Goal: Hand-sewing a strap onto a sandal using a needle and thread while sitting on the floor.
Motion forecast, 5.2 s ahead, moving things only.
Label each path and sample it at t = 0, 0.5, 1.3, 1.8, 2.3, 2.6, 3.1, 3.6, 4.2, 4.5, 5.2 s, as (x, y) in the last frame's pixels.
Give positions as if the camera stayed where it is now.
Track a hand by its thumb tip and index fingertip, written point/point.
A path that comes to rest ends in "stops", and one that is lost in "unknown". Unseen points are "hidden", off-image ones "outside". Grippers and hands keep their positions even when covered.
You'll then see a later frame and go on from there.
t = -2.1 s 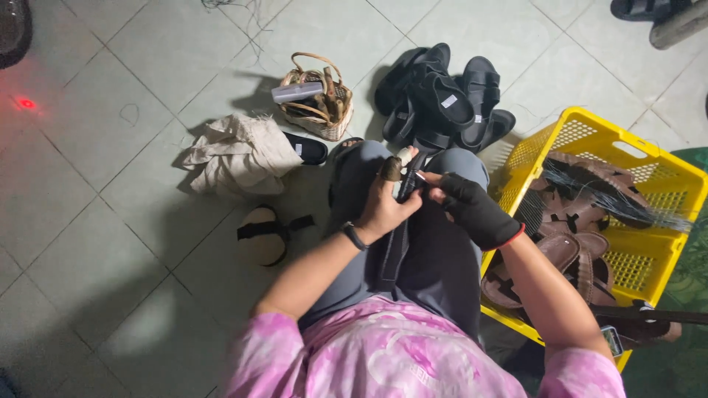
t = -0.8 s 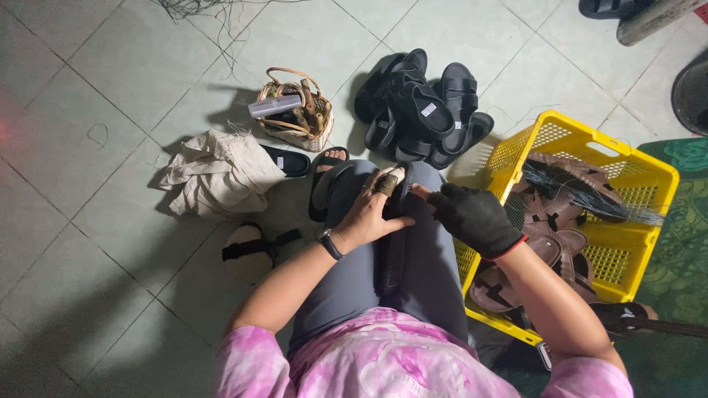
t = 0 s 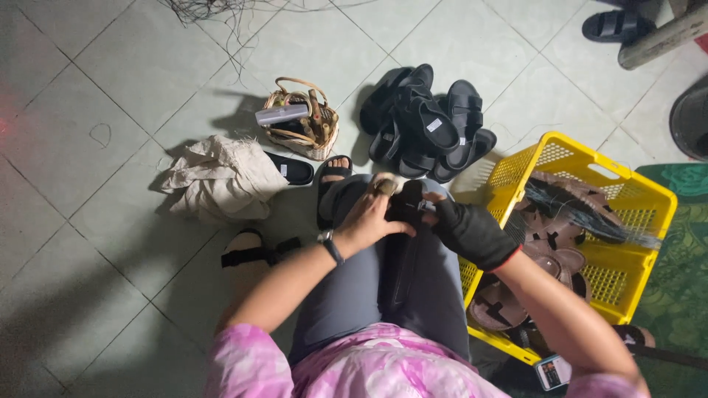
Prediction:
sewing awl: (427, 207) (427, 211) (433, 215) (442, 215) (452, 207) (450, 200) (439, 202) (438, 201) (421, 203) (440, 207) (438, 210)
left hand: (414, 231)/(402, 190) (407, 211)/(402, 196) (422, 221)/(408, 226) (419, 221)/(390, 213) (431, 134)/(436, 163) (392, 126)/(391, 132) (425, 232)/(415, 185) (422, 228)/(420, 181) (419, 234)/(411, 193) (416, 227)/(399, 212) (409, 223)/(403, 202)
right hand: (433, 225)/(429, 197) (428, 223)/(429, 204) (444, 238)/(442, 223) (440, 224)/(443, 187) (432, 211)/(432, 210) (441, 209)/(440, 199) (452, 220)/(448, 208) (465, 223)/(456, 207) (426, 220)/(436, 208) (446, 216)/(443, 197) (444, 223)/(445, 212)

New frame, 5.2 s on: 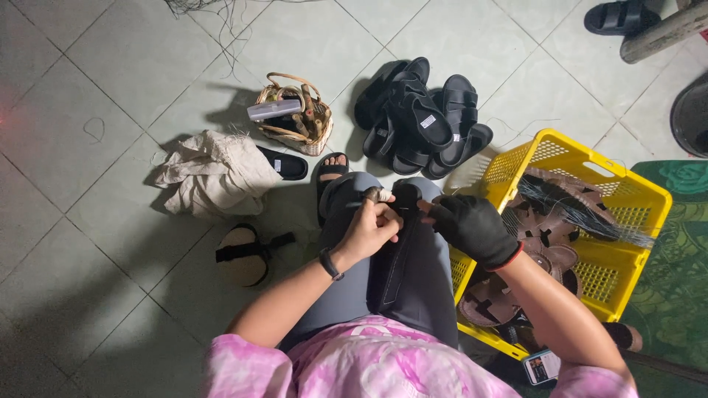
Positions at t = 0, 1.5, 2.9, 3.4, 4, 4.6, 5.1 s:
sewing awl: (425, 211) (430, 220) (476, 226) (441, 224) (433, 204) (424, 216) (424, 215)
left hand: (398, 223)/(392, 202) (414, 228)/(401, 234) (419, 239)/(400, 237) (408, 182)/(415, 191) (394, 107)/(394, 127) (410, 238)/(411, 177) (413, 236)/(416, 184)
right hand: (431, 225)/(432, 213) (437, 236)/(433, 220) (488, 221)/(476, 214) (423, 234)/(420, 228) (420, 210)/(424, 199) (429, 235)/(419, 210) (435, 241)/(431, 225)

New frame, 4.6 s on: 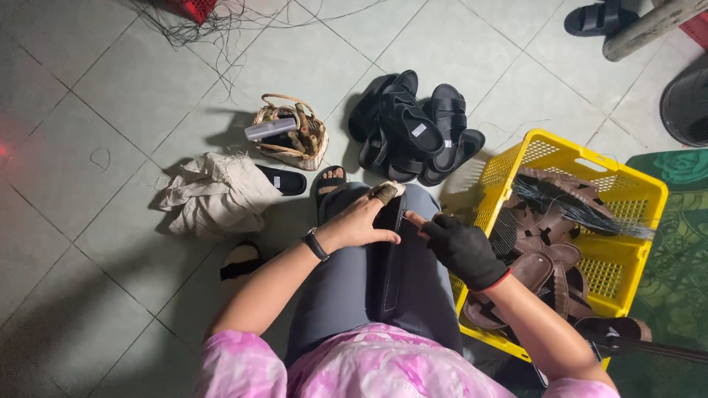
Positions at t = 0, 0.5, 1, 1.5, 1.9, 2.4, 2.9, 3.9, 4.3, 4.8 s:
sewing awl: (415, 221) (414, 219) (406, 215) (408, 220) (422, 227) (426, 241) (442, 220) hidden hidden hidden
left hand: (403, 242)/(400, 184) (405, 241)/(405, 191) (406, 243)/(405, 195) (386, 216)/(387, 206) (406, 225)/(397, 209) (418, 233)/(399, 215) (434, 236)/(418, 191) (363, 220)/(353, 198) (390, 221)/(395, 230) (387, 234)/(375, 224)
right hand: (421, 239)/(410, 215) (427, 244)/(422, 229) (409, 227)/(413, 218) (412, 231)/(410, 212) (438, 246)/(422, 218) (428, 244)/(420, 244) (433, 222)/(436, 209) (383, 298)/(383, 288) (391, 258)/(411, 237) (404, 241)/(405, 234)

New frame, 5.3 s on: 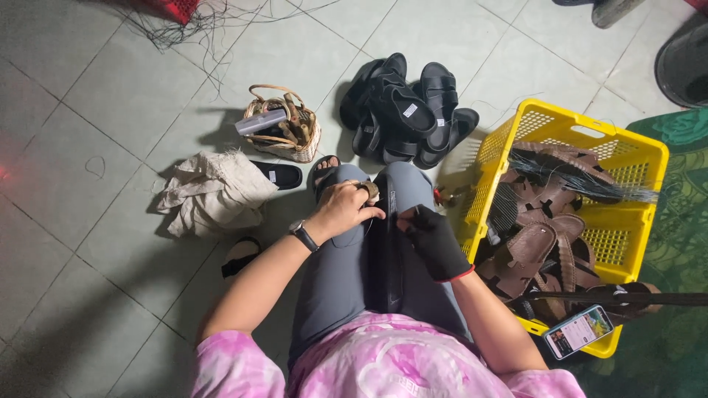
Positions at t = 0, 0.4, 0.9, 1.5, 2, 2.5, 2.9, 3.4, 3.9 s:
red-handled snips: (439, 197) (439, 197) hidden hidden (460, 190) (433, 225) (459, 210) (410, 203) (411, 202)
left hand: (387, 216)/(368, 203) (385, 217)/(358, 210) (374, 228)/(344, 185) (368, 226)/(345, 184) (393, 199)/(383, 171) (413, 214)/(402, 194) (413, 195)/(401, 188) (404, 188)/(393, 189) (407, 193)/(395, 191)
right hand: (396, 219)/(402, 216) (405, 208)/(406, 207) (448, 178)/(449, 183) (430, 158)/(431, 163) (481, 195)/(482, 186) (428, 240)/(428, 220) (457, 219)/(456, 202) (401, 215)/(410, 197) (404, 210)/(410, 197)

